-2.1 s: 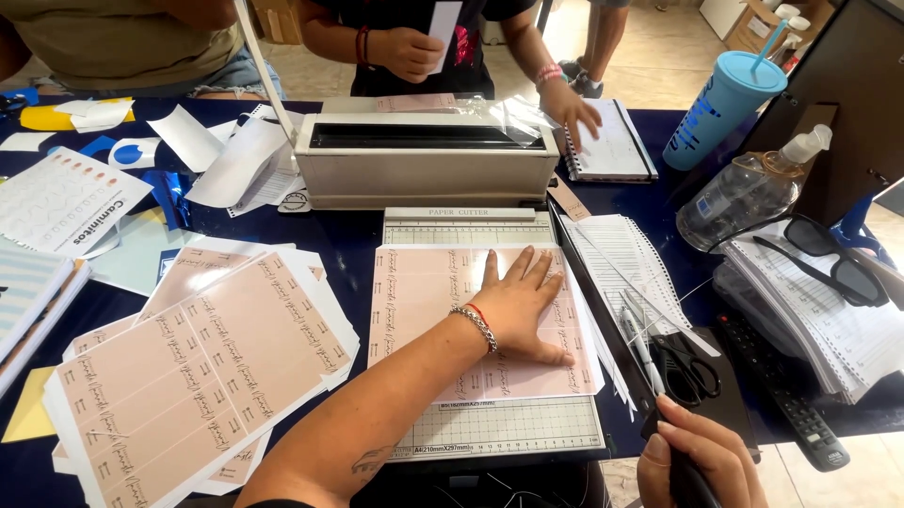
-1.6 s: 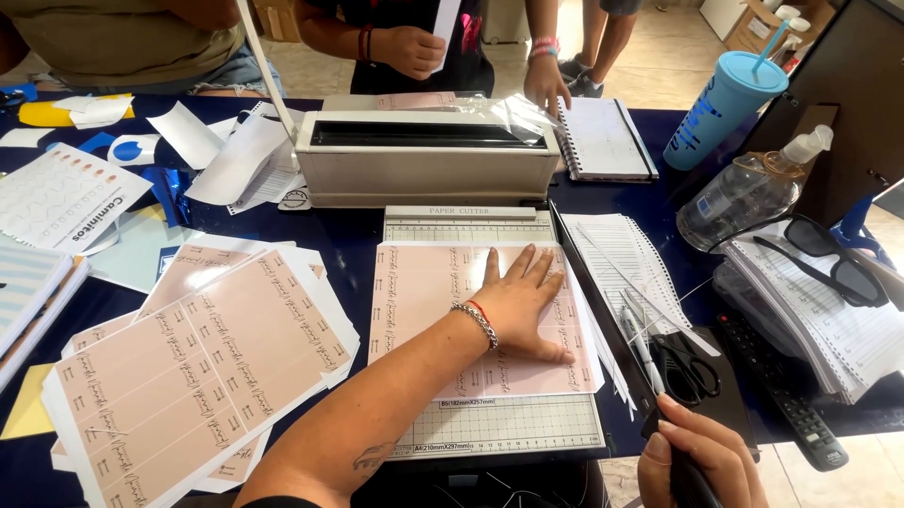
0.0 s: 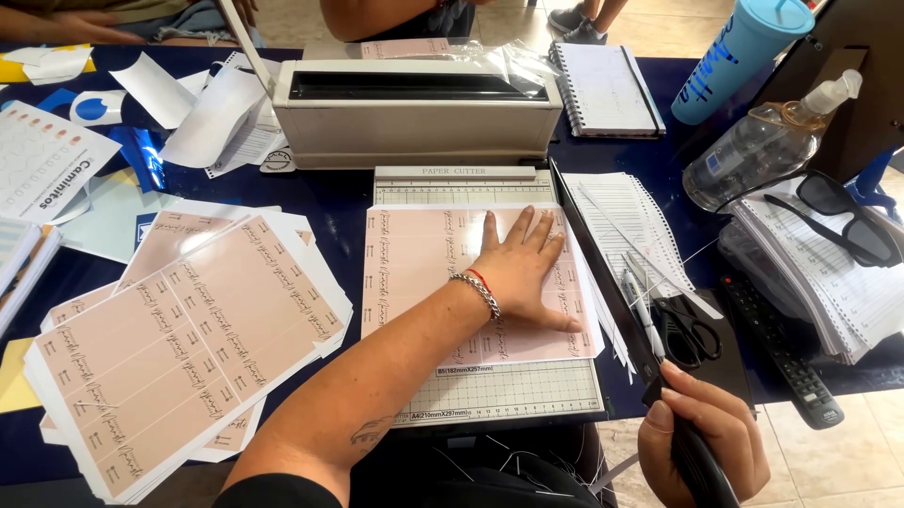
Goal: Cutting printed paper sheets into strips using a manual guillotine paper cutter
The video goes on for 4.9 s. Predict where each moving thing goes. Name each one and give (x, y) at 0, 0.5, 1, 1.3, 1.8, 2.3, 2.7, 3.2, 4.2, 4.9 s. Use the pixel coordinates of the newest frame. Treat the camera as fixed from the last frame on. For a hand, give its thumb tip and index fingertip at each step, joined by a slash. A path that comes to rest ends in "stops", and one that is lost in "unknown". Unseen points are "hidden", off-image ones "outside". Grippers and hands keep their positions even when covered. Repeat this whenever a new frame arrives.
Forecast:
pink printed paper sheet: (477, 286) (478, 289) (478, 323) (485, 329) (504, 300) (510, 293) stops
black guillotine cutter blade arm: (638, 353) (603, 369) (685, 332) (711, 299) (707, 301) (705, 301) (698, 301) (697, 304) (690, 315) (690, 321)
left hand: (582, 333)/(563, 235) (587, 345)/(564, 236) (565, 308)/(530, 220) (531, 344)/(528, 292) (568, 341)/(560, 247) (578, 311)/(565, 213) stops
right hand: (658, 400)/(669, 404) (613, 427)/(623, 434) (695, 345)/(711, 355) (730, 291)/(745, 298) (727, 292)/(740, 297) (720, 293)/(733, 300) (717, 301)/(729, 313) (713, 310)/(725, 319) (706, 323)/(726, 335) (709, 329)/(727, 339)

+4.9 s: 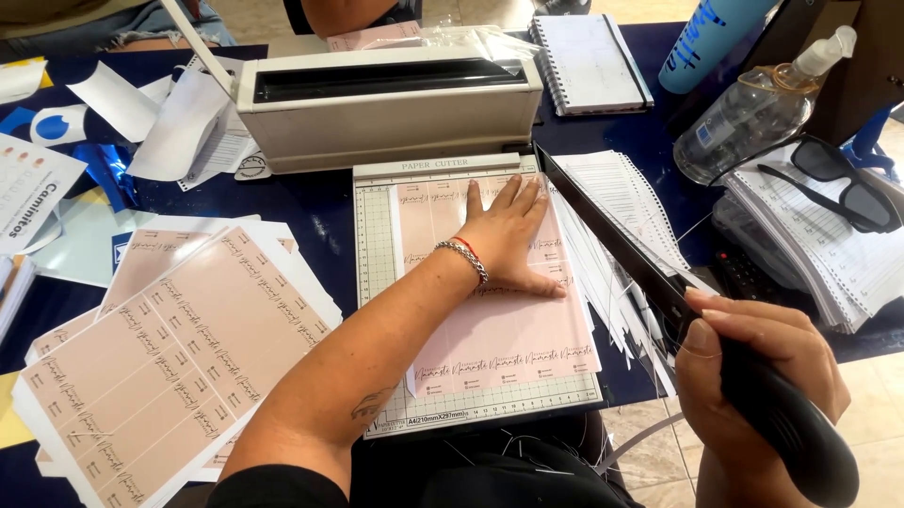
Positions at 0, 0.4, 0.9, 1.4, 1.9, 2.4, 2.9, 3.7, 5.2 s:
pink printed paper sheet: (490, 282) (490, 283) (496, 283) (405, 303) (491, 343) (505, 300) (507, 293) stops
black guillotine cutter blade arm: (675, 310) (602, 356) (650, 349) (674, 329) (680, 334) (667, 320) (662, 322) (663, 322) (665, 329)
left hand: (565, 299)/(544, 193) (566, 300)/(545, 195) (565, 299)/(543, 204) (491, 334)/(519, 313) (560, 352)/(547, 265) (557, 314)/(553, 225) (555, 308)/(555, 219) (555, 304)/(554, 217) (569, 339)/(555, 231)
right hand: (694, 318)/(713, 327) (623, 413)/(634, 415) (664, 381)/(683, 384) (693, 339)/(700, 341) (697, 340)/(703, 345) (694, 334)/(685, 336) (687, 339)/(680, 341) (688, 336)/(680, 338) (686, 345)/(682, 347)

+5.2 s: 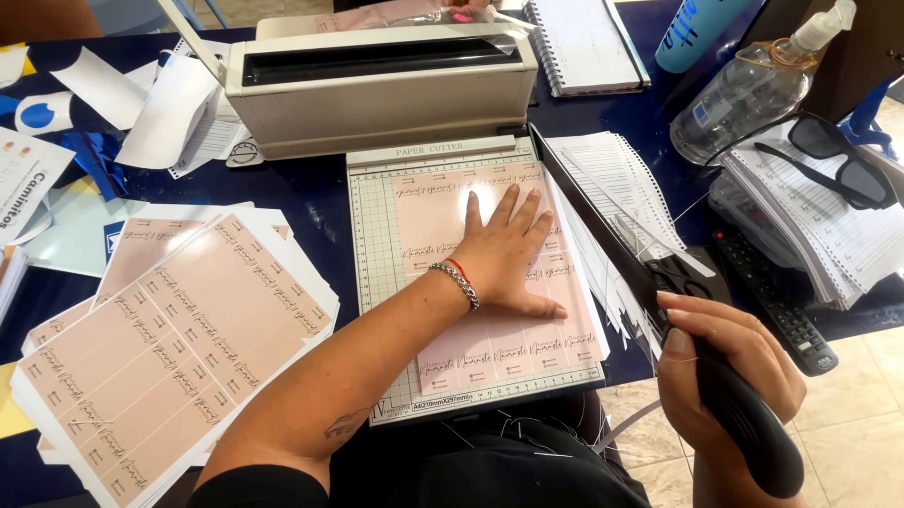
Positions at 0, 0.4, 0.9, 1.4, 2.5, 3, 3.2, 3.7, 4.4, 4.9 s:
pink printed paper sheet: (496, 275) (496, 276) (495, 275) (489, 297) (524, 262) stops
black guillotine cutter blade arm: (658, 308) (602, 331) (632, 329) (661, 311) (675, 283) stops
left hand: (564, 321)/(550, 214) (568, 325)/(553, 216) (566, 318)/(547, 213) (514, 335)/(496, 226) (543, 305)/(534, 205) (542, 304)/(534, 205) (542, 304)/(534, 205) (543, 304)/(534, 205) (549, 305)/(535, 199) (581, 328)/(557, 218)
right hand: (679, 322)/(675, 325) (631, 383)/(627, 383) (643, 370)/(648, 364) (686, 316)/(682, 319) (694, 290)/(704, 298) (693, 293)/(702, 299) stops

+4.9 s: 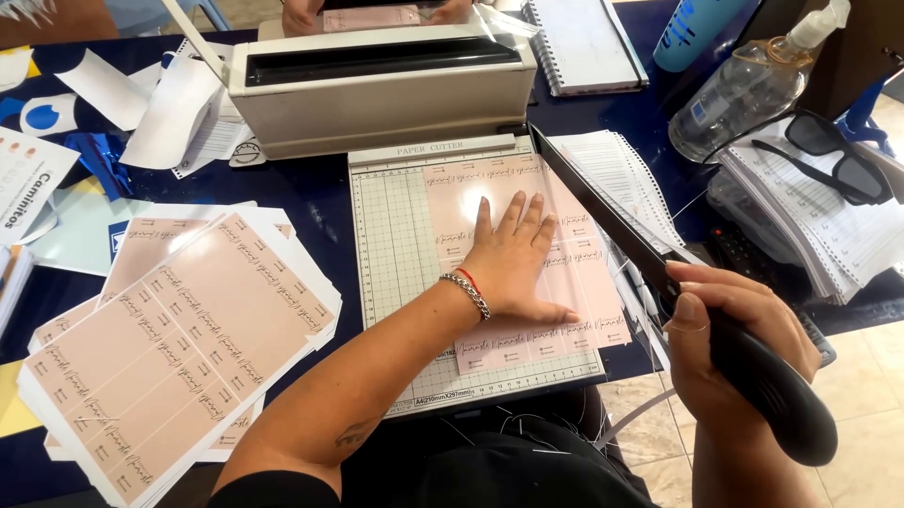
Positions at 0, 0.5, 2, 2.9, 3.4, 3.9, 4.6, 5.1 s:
black guillotine cutter blade arm: (664, 282) (664, 284) (661, 279) (664, 269) (664, 266) (663, 269) (662, 277) (645, 297)
right hand: (686, 293)/(695, 296) (685, 293)/(693, 296) (675, 294)/(688, 301) (678, 278)/(692, 284) (678, 280)/(691, 284) (676, 282)/(690, 288) (673, 288)/(687, 294) (656, 324)/(671, 325)

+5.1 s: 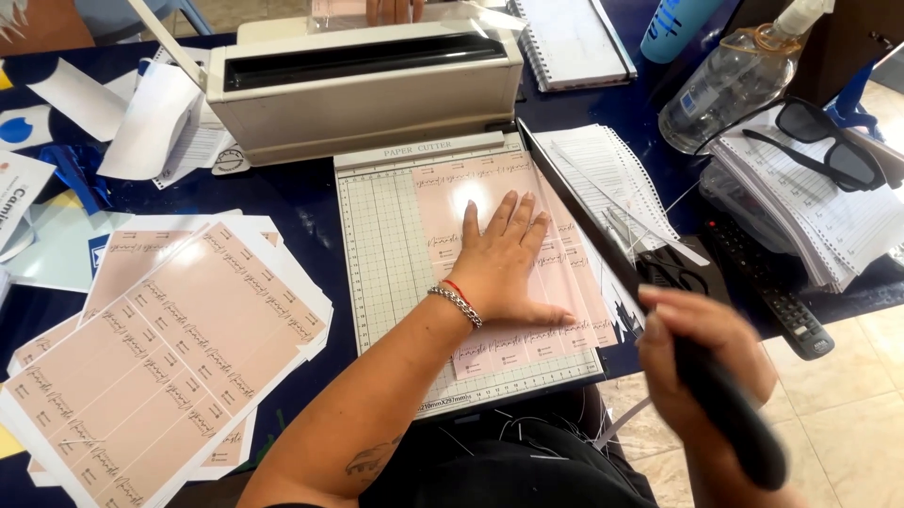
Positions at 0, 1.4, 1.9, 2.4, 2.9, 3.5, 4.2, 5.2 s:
pink printed paper sheet: (511, 261) (506, 258) (504, 256) (499, 257) (503, 255) (498, 263) (489, 253) (533, 247)
black guillotine cutter blade arm: (638, 294) (654, 283) (623, 327) (604, 330) (593, 322) (691, 233) (698, 197) (693, 206)
left hand: (574, 325)/(545, 214) (572, 312)/(536, 197) (574, 314)/(539, 198) (575, 314)/(538, 199) (574, 314)/(539, 198) (580, 288)/(542, 187) (637, 404)/(620, 393) (558, 276)/(532, 191)
right hand: (650, 320)/(665, 321) (670, 289)/(689, 304) (638, 355)/(651, 366) (619, 374)/(631, 380) (599, 382)/(617, 382) (727, 219)/(738, 226) (733, 158)/(754, 180) (707, 192)/(727, 207)

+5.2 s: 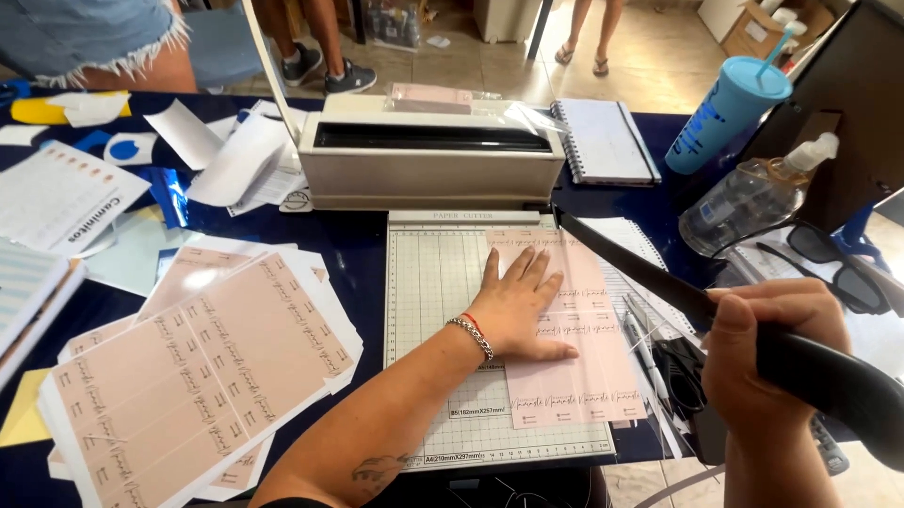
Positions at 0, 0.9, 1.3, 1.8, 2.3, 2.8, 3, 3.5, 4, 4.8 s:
black guillotine cutter blade arm: (713, 310) (730, 254) (727, 255) (735, 257) (727, 255) (727, 266) (727, 273) (715, 284) (707, 319) (693, 356)
left hand: (578, 356)/(560, 273) (605, 275)/(558, 247) (520, 260)/(510, 234) (562, 235)/(560, 243) (391, 248)/(417, 238) (499, 294)/(513, 240) (576, 327)/(556, 254) (576, 346)/(557, 264) stops
right hand: (726, 299)/(744, 316) (747, 212)/(768, 243) (740, 211)/(762, 239) (741, 214)/(760, 242) (737, 211)/(757, 238) (739, 223)/(760, 249) (738, 233)/(757, 260) (748, 258)/(759, 281) (737, 313)/(751, 320) (716, 361)/(741, 366)

